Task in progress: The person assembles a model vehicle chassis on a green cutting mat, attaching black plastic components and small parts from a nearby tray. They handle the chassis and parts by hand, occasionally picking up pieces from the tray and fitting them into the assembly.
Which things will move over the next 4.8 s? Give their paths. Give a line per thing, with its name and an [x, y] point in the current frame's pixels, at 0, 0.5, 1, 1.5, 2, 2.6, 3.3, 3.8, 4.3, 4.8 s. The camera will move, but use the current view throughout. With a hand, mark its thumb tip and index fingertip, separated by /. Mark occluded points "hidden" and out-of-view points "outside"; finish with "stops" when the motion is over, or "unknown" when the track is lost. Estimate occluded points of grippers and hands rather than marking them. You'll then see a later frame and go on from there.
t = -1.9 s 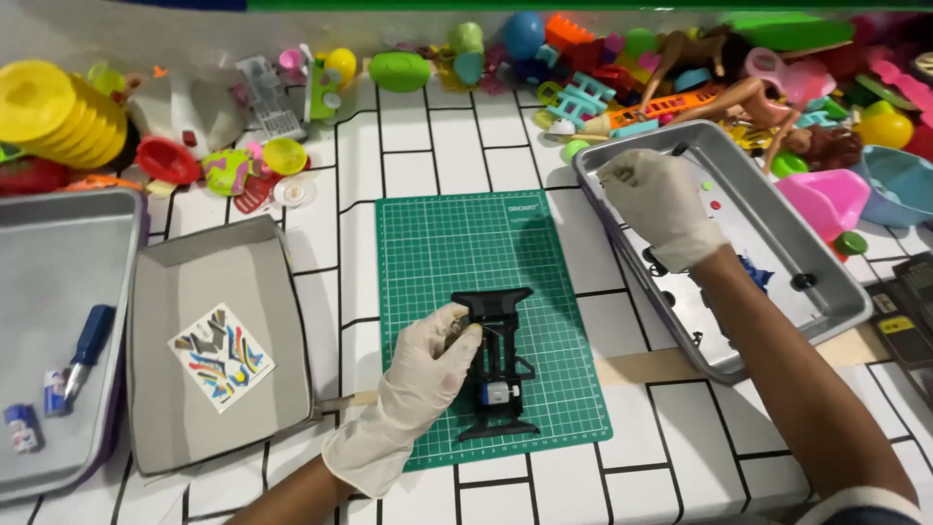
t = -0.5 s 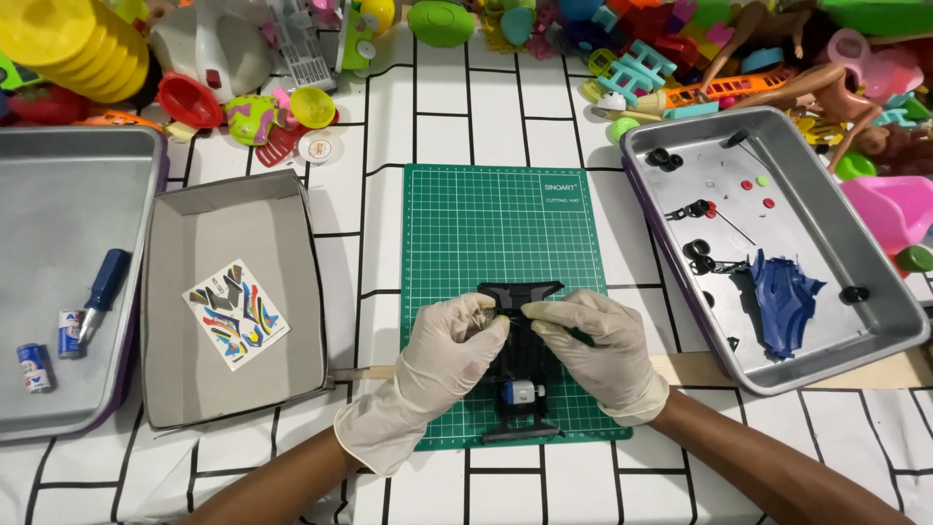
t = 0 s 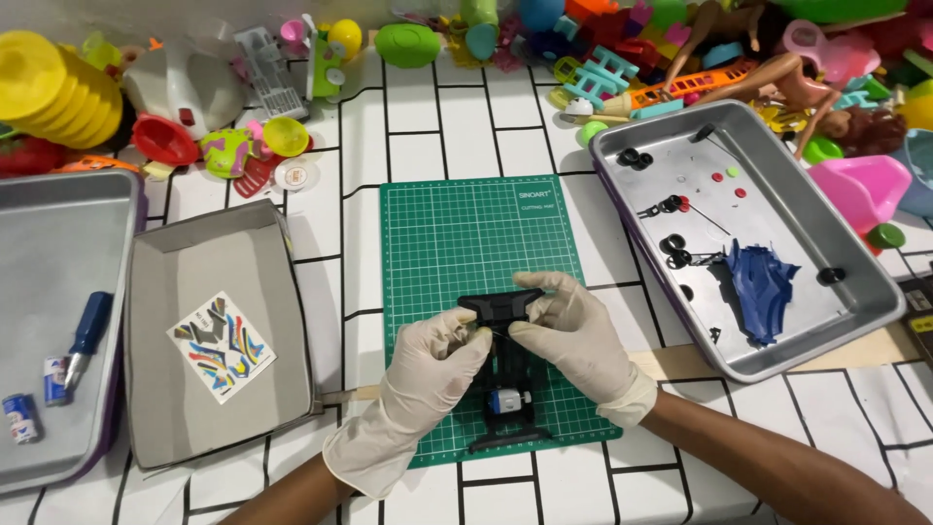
small black plastic cover: [706, 258] [706, 258] [705, 253] [704, 248] [684, 206] [555, 275] [507, 313] [533, 318] [523, 321] [508, 323]
left hand: [488, 335]/[489, 326] [481, 331]/[479, 309] [483, 325]/[484, 314] [483, 321]/[473, 316] [487, 323]/[480, 318] [490, 320]/[486, 315] [499, 333]/[497, 314] [489, 325]/[480, 321] [482, 328]/[487, 322] [480, 326]/[490, 318]
right hand: [503, 331]/[517, 278] [541, 306]/[540, 258] [602, 265]/[589, 249] [716, 264]/[708, 251] [679, 222]/[703, 206] [569, 300]/[567, 251] [524, 334]/[517, 301] [539, 331]/[537, 310] [528, 329]/[529, 316] [522, 330]/[515, 301]

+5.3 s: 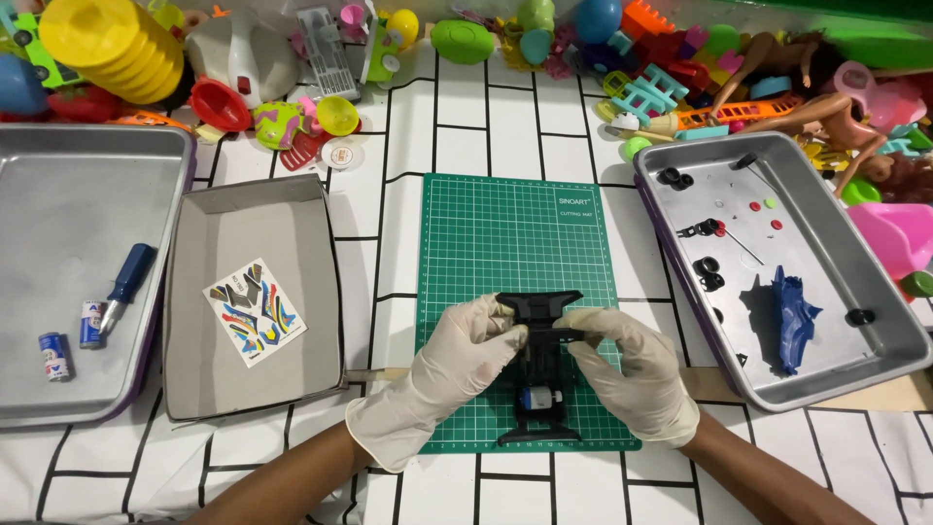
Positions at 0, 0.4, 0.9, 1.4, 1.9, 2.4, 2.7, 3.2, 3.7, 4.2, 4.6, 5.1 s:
black model car chassis: [539, 366] [539, 374] [542, 381] [542, 369] [538, 379] [534, 380] [534, 384] [541, 375] stops
small black plastic cover: [563, 335] [544, 344] [545, 349] [588, 314] [542, 338] [539, 345] [534, 347] [565, 319] [543, 318] [543, 319] stops
left hand: [527, 328]/[472, 347] [531, 335]/[536, 330] [536, 349]/[478, 352] [534, 337]/[482, 343] [536, 343]/[528, 322] [529, 337]/[512, 295] [530, 340]/[493, 355] [533, 337]/[547, 304] [534, 340]/[547, 320] [554, 343]/[550, 318] [550, 342]/[548, 321] [535, 336]/[549, 308]
right hand: [573, 341]/[572, 326] [559, 343]/[561, 343] [565, 348]/[566, 357] [591, 316]/[600, 309] [560, 339]/[558, 343] [564, 343]/[559, 344] [559, 337]/[553, 356] [589, 341]/[593, 310] [568, 333]/[573, 326] [563, 325]/[563, 313] [559, 336]/[563, 314] [568, 341]/[565, 319]

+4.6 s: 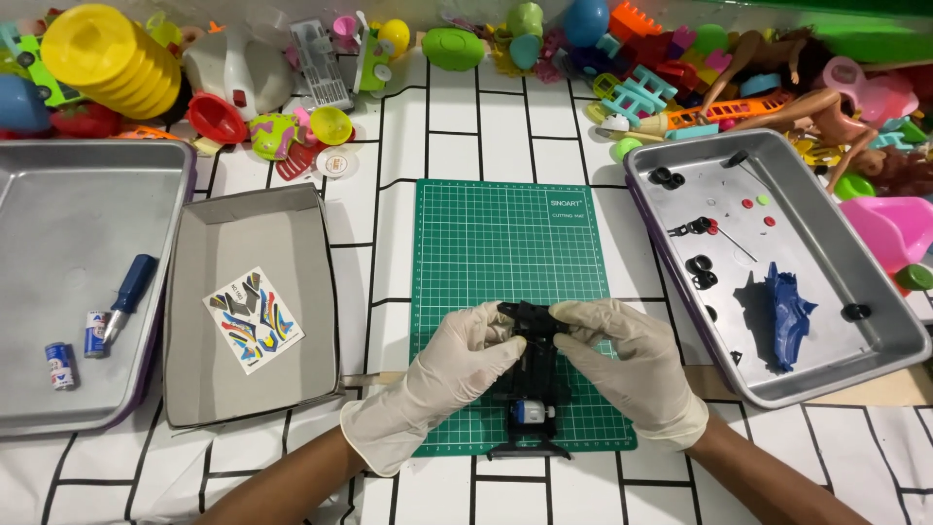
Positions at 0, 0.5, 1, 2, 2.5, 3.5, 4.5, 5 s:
black model car chassis: [532, 379] [532, 375] [531, 379] [535, 372] [524, 345] [521, 338] stops
small black plastic cover: [536, 321] [538, 324] [533, 329] [539, 324] [524, 301] [522, 291] stops
black forked plastic clip: [681, 230] [681, 230] [681, 230] [681, 230] [681, 230] [680, 225] [522, 331] [522, 328]
left hand: [542, 341]/[540, 321] [527, 336]/[541, 308] [526, 340]/[529, 337] [525, 327]/[527, 333] [521, 325]/[525, 279] [514, 329]/[524, 281] [517, 340]/[509, 266] [515, 331]/[499, 272]
right hand: [550, 335]/[554, 312] [560, 340]/[555, 318] [554, 346]/[547, 323] [554, 329]/[559, 331] [633, 267]/[623, 246] [683, 233]/[690, 239] [546, 332]/[533, 319] [543, 333]/[530, 324]

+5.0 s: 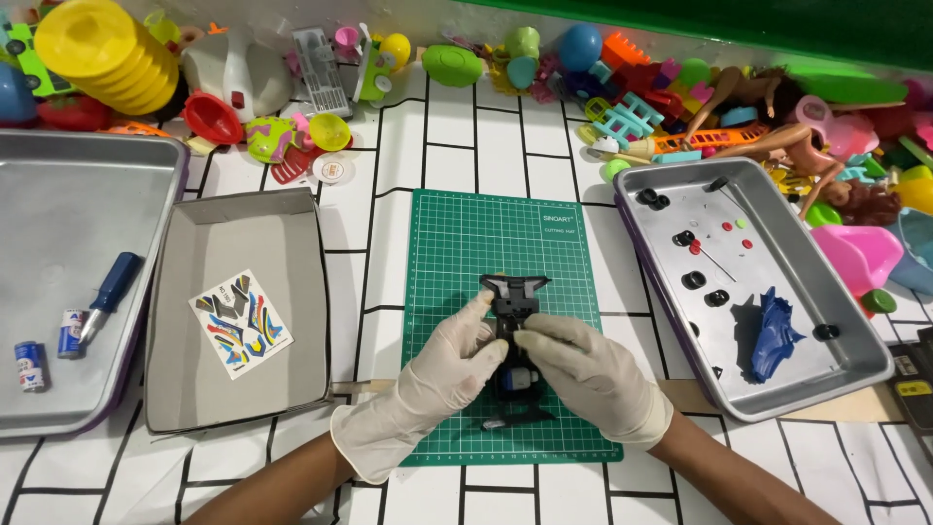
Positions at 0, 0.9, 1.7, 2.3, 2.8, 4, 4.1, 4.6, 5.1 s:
black model car chassis: [515, 351] [504, 338] [512, 323] [527, 337] stops
small black plastic cover: [515, 306] [505, 295] [481, 298] hidden hidden hidden hidden hidden hidden
black forked plastic clip: [513, 341] [505, 330] [509, 318] hidden hidden hidden hidden hidden hidden
black rubber tire: [717, 298] [717, 298] [725, 297] [722, 289] [711, 284] [727, 278] [727, 278] [714, 284] [705, 286]
left hand: [506, 344]/[491, 286] [498, 319]/[511, 291] [497, 318]/[475, 298] [513, 363]/[512, 296] [510, 359]/[517, 316] [511, 367]/[508, 299] stops
right hand: [533, 348]/[521, 338] [537, 356]/[536, 312] [734, 304]/[727, 298] [721, 300]/[706, 296] [714, 299]/[697, 276] [724, 289]/[713, 270] [725, 289]/[713, 269] [721, 298]/[706, 276] [716, 289]/[701, 274]

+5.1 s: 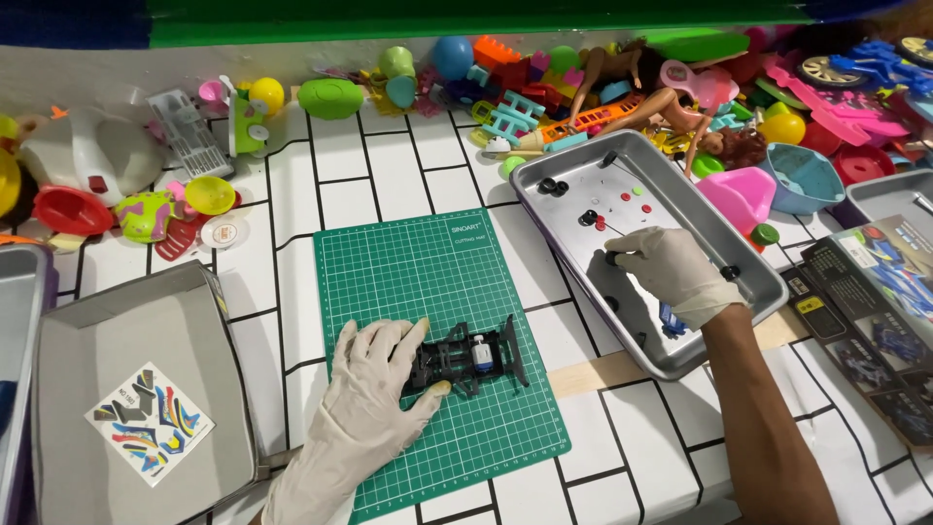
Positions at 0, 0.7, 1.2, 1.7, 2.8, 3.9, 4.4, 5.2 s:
right hand: [623, 259]/[608, 248] [620, 256]/[611, 254] [617, 258]/[606, 254] [618, 261]/[610, 257] [612, 302]/[600, 289] [603, 225]/[588, 200] [629, 243]/[583, 206] [599, 219]/[578, 213]

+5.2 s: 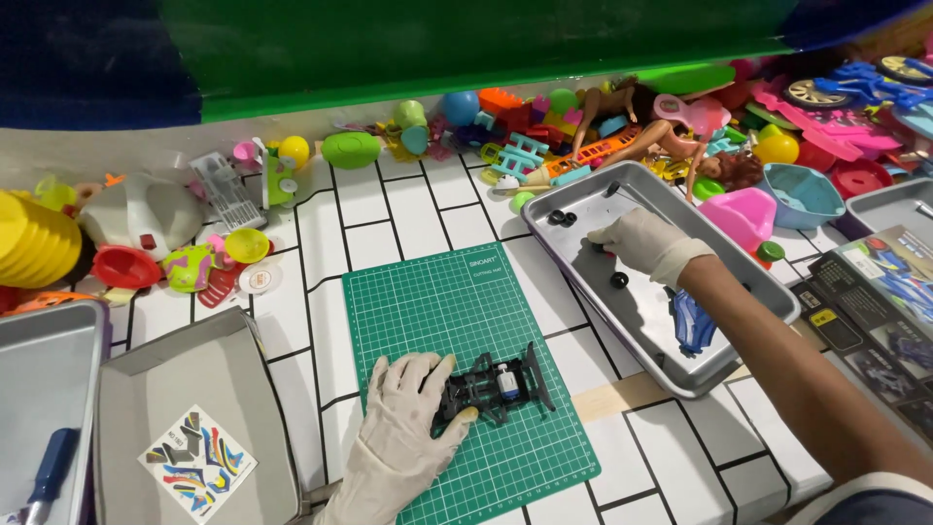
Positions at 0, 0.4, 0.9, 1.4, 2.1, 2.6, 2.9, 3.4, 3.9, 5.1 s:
blue car body shell: [692, 318] [692, 318] [692, 318] [698, 305] [683, 326] [695, 312] [696, 329] [677, 331] stops
black wheel: [618, 280] [618, 280] [618, 280] [618, 280] [618, 280] [618, 280] [618, 280] [618, 280] [627, 263] [466, 395]
black rubber tire: [618, 280] [618, 280] [618, 280] [618, 280] [618, 280] [618, 280] [618, 280] [618, 280] [627, 263] [466, 395]
black wheel: [598, 245] [598, 247] [596, 269] stops
thin metal axle: [631, 257] [631, 257] [631, 257] [631, 257] [631, 257] [631, 257] [631, 257] [627, 250] hidden [486, 408]
left hand: [467, 413]/[452, 362] [470, 408]/[452, 358] [468, 408]/[453, 353] [475, 410]/[450, 350] [478, 411]/[449, 345] [482, 419]/[443, 346] [488, 417]/[444, 344] [467, 396]/[438, 341] [477, 402]/[441, 345] [473, 415]/[462, 384]
right hand: [609, 243]/[588, 238] [605, 246]/[591, 241] [652, 258]/[588, 245] [709, 293]/[707, 277] [750, 322]/[733, 298] [696, 334]/[686, 288] [686, 303]/[715, 303] [654, 252]/[644, 263] [622, 267]/[614, 241] [487, 420]/[481, 416]

